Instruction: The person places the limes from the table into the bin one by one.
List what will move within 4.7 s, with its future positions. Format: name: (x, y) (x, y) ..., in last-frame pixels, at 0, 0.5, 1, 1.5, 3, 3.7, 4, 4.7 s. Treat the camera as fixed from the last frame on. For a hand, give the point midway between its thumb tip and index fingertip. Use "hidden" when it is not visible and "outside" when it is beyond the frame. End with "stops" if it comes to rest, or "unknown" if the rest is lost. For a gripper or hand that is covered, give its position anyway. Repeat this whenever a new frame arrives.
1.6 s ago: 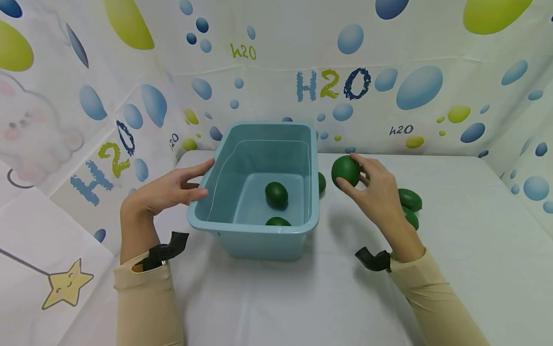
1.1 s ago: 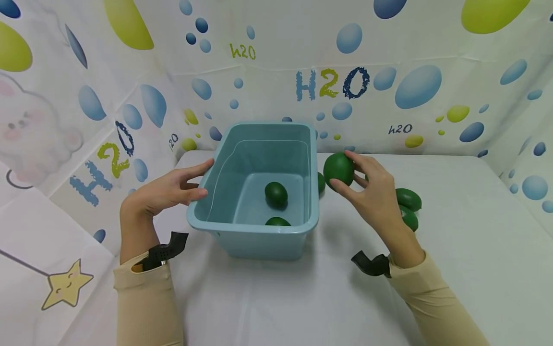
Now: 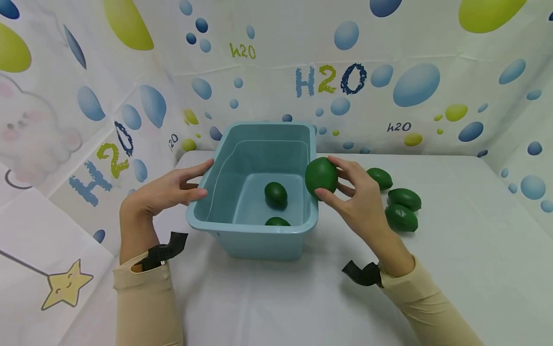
green lime: (321, 177) (316, 176) (312, 176) (306, 181) (286, 217) stops
right hand: (316, 174) (309, 174) (305, 176) (299, 182) (342, 162) (395, 148) (404, 153) (398, 178)

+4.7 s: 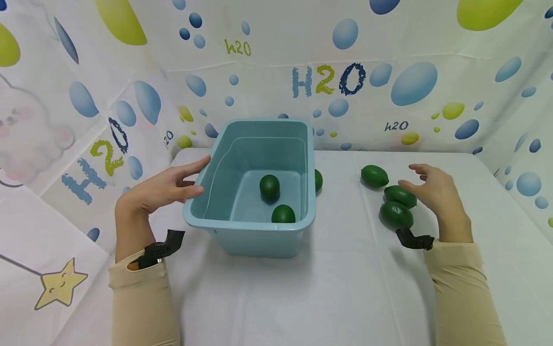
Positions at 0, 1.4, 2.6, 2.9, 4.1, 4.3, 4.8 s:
green lime: (400, 196) (400, 190) (397, 196) (397, 196) (404, 189) (406, 187) (411, 168)
right hand: (396, 174) (392, 189) (392, 192) (392, 193) (399, 183) (400, 179) (403, 163)

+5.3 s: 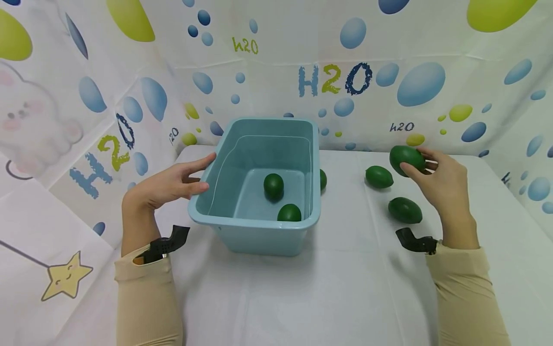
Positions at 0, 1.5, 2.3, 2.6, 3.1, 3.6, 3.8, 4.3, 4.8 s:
green lime: (407, 161) (362, 158) (338, 167) (333, 169) (327, 173) (323, 174) (322, 174) (320, 176) (317, 177)
right hand: (404, 154) (358, 156) (335, 167) (330, 170) (323, 174) (321, 175) (320, 176) stops

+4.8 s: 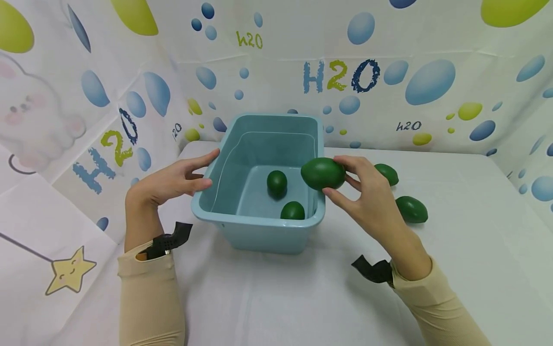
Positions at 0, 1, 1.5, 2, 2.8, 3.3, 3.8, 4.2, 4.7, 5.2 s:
green lime: (322, 174) (272, 212) hidden hidden hidden hidden hidden hidden hidden hidden
green lime: (411, 210) (411, 210) (411, 210) (411, 210) (411, 210) (411, 210) (411, 210) (411, 210) (411, 210) (399, 209)
right hand: (323, 176) (314, 185) (345, 174) (380, 166) (404, 173) (411, 185) (405, 196) (400, 199) (396, 203) (391, 206)

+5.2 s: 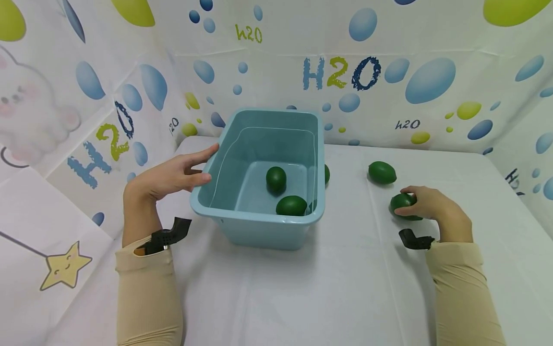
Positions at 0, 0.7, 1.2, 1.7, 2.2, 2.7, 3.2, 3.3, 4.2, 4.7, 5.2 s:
green lime: (405, 206) (405, 205) (405, 203) (406, 194) (401, 187) (398, 185) (394, 184) (393, 184) (388, 176) (382, 175) (378, 169)
right hand: (390, 204) (391, 205) (392, 203) (393, 194) (389, 188) (386, 186) (382, 186) (382, 185) (374, 175) (370, 173) (371, 168)

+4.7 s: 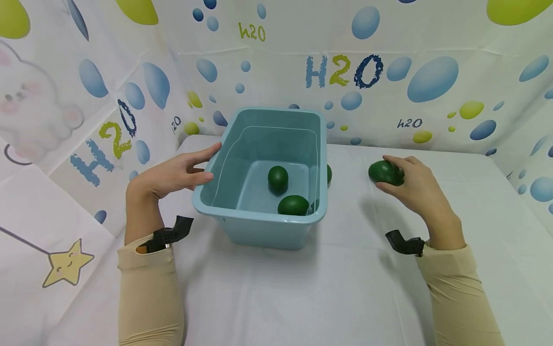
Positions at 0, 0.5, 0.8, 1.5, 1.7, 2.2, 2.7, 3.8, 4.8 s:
green lime: (385, 173) (381, 167) (380, 163) (363, 152) (356, 154) (337, 164) (324, 170) (253, 172) (253, 172)
right hand: (374, 171) (374, 166) (371, 163) (357, 153) (352, 154) (334, 167) (319, 174) (313, 181) (350, 162)

